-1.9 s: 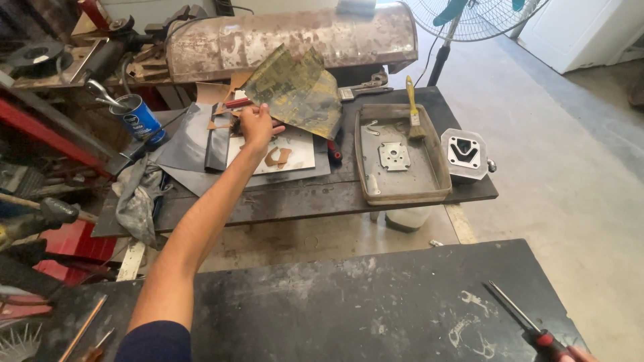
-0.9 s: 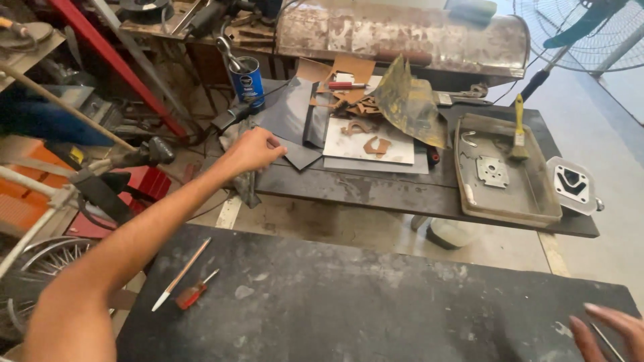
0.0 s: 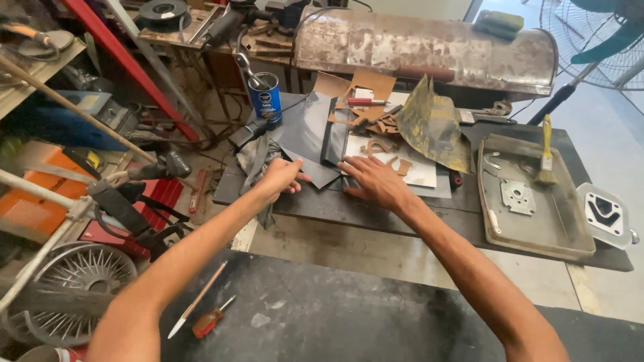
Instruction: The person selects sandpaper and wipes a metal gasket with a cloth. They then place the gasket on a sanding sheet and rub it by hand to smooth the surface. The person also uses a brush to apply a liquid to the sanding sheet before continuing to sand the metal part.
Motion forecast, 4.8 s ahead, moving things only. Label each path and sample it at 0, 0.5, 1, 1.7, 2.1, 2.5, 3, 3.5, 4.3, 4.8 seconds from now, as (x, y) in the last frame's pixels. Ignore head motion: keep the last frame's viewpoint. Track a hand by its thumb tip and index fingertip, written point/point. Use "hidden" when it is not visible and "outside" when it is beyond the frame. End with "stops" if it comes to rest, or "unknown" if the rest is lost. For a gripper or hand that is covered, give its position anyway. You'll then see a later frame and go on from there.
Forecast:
gray sandpaper sheet with yellow backing: (316, 172) (312, 165) (301, 180) (356, 259) outside outside outside outside outside outside
left hand: (301, 159)/(298, 170) (302, 163)/(304, 172) (273, 169)/(266, 187) (313, 328)/(301, 314) outside outside outside outside outside outside
right hand: (345, 191)/(339, 165) (345, 185)/(341, 164) (347, 194)/(344, 167) (411, 319)/(418, 318) outside outside outside outside outside outside

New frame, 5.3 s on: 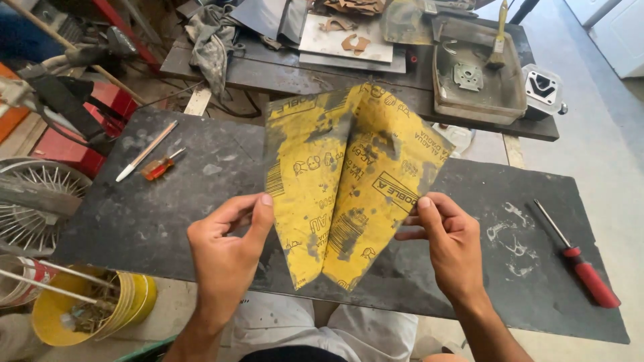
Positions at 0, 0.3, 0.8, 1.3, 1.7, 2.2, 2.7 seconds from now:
gray sandpaper sheet with yellow backing: (347, 181) (346, 180) (347, 188) (348, 190) (343, 182) (394, 208) (314, 223)
left hand: (267, 201)/(271, 198) (264, 198)/(266, 199) (254, 193)/(258, 193) (253, 190)/(257, 190) (244, 193)/(253, 196) (374, 293)/(378, 257) (239, 255)/(252, 251)
right hand: (422, 201)/(407, 211) (422, 203)/(407, 211) (426, 202)/(410, 203) (434, 197)/(419, 200) (438, 195)/(421, 198) (420, 210)/(411, 205) (480, 235)/(491, 215)

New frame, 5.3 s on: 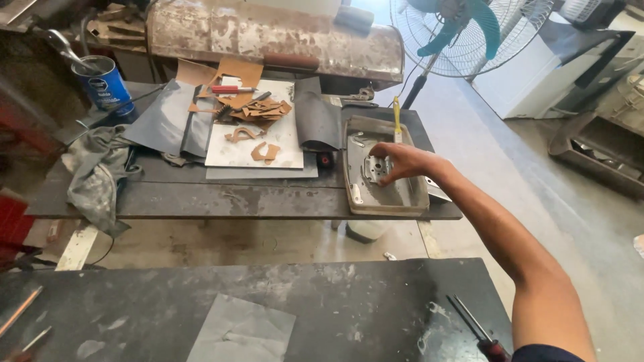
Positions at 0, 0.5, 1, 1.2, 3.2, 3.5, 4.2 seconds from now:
metal gasket plate with holes: (377, 168) (407, 113) (390, 153) (388, 165) hidden hidden outside
right hand: (380, 188)/(371, 155) (412, 109)/(413, 103) (389, 154)/(396, 155) (389, 167)/(392, 167) unknown

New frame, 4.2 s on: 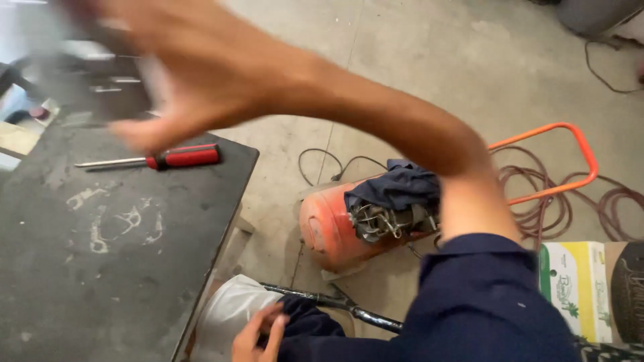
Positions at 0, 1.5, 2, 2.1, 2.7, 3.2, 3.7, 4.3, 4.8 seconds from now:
metal gasket plate with holes: (106, 75) hidden hidden hidden hidden hidden hidden (247, 299) (250, 311)
dark navy cloth: (397, 187) (460, 156) (445, 180) (446, 177) (429, 203) outside (253, 347) outside outside
left hand: (286, 323)/(283, 305) (448, 230)/(452, 224) (426, 216)/(443, 199) (418, 215)/(434, 192) (407, 154)/(391, 156) (234, 280)/(241, 277) (253, 316)/(218, 280) (209, 332)/(228, 298) (221, 314)/(220, 307)
right hand: (122, 149)/(88, 37) (444, 228)/(432, 230) (455, 224)/(445, 218) (461, 225)/(452, 216) (456, 225)/(402, 198) outside (277, 227)/(276, 248) (266, 320)/(279, 276) (259, 296)/(246, 294)

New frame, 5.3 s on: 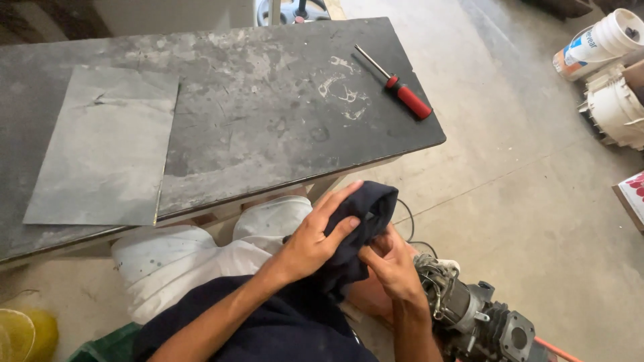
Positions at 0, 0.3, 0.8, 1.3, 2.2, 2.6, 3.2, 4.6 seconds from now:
metal gasket plate with holes: (353, 228) (346, 233) (344, 232) (327, 244) (326, 242) (324, 250) hidden (179, 220)
dark navy cloth: (357, 231) (348, 238) (346, 234) (347, 247) (347, 246) (332, 247) (340, 213) (328, 103)
left hand: (354, 220)/(360, 184) (336, 199)/(332, 221) (305, 200)/(318, 181) (296, 227)/(346, 205) (313, 248)/(331, 203) (330, 282)/(345, 221) (285, 201)/(335, 199) (150, 207)/(184, 173)
right hand: (355, 243)/(359, 215) (361, 224)/(351, 216) (362, 235)/(357, 221) (337, 253)/(333, 237) (350, 235)/(334, 224) (343, 266)/(326, 270) (304, 268)/(317, 227) (291, 97)/(300, 54)

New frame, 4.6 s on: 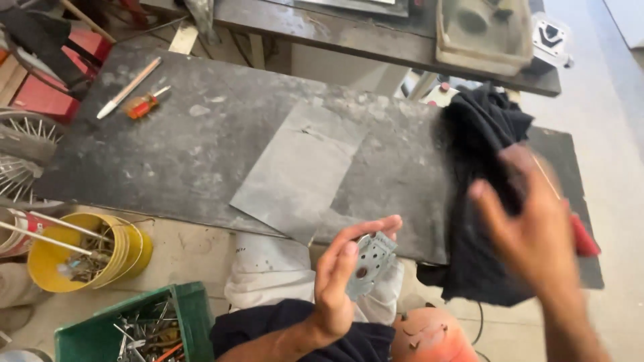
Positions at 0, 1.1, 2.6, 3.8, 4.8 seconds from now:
metal gasket plate with holes: (368, 265) (298, 159) (290, 188) (279, 122) (303, 156)
dark navy cloth: (485, 191) (467, 134) stops
left hand: (354, 246)/(384, 227) (263, 206)/(272, 196) (258, 234)/(256, 224) (254, 242)/(244, 233) (254, 233)/(246, 227)
right hand: (479, 189)/(503, 155) (315, 184)/(295, 174) (286, 216)/(274, 195) (272, 162)/(268, 143) (313, 171)/(303, 161)

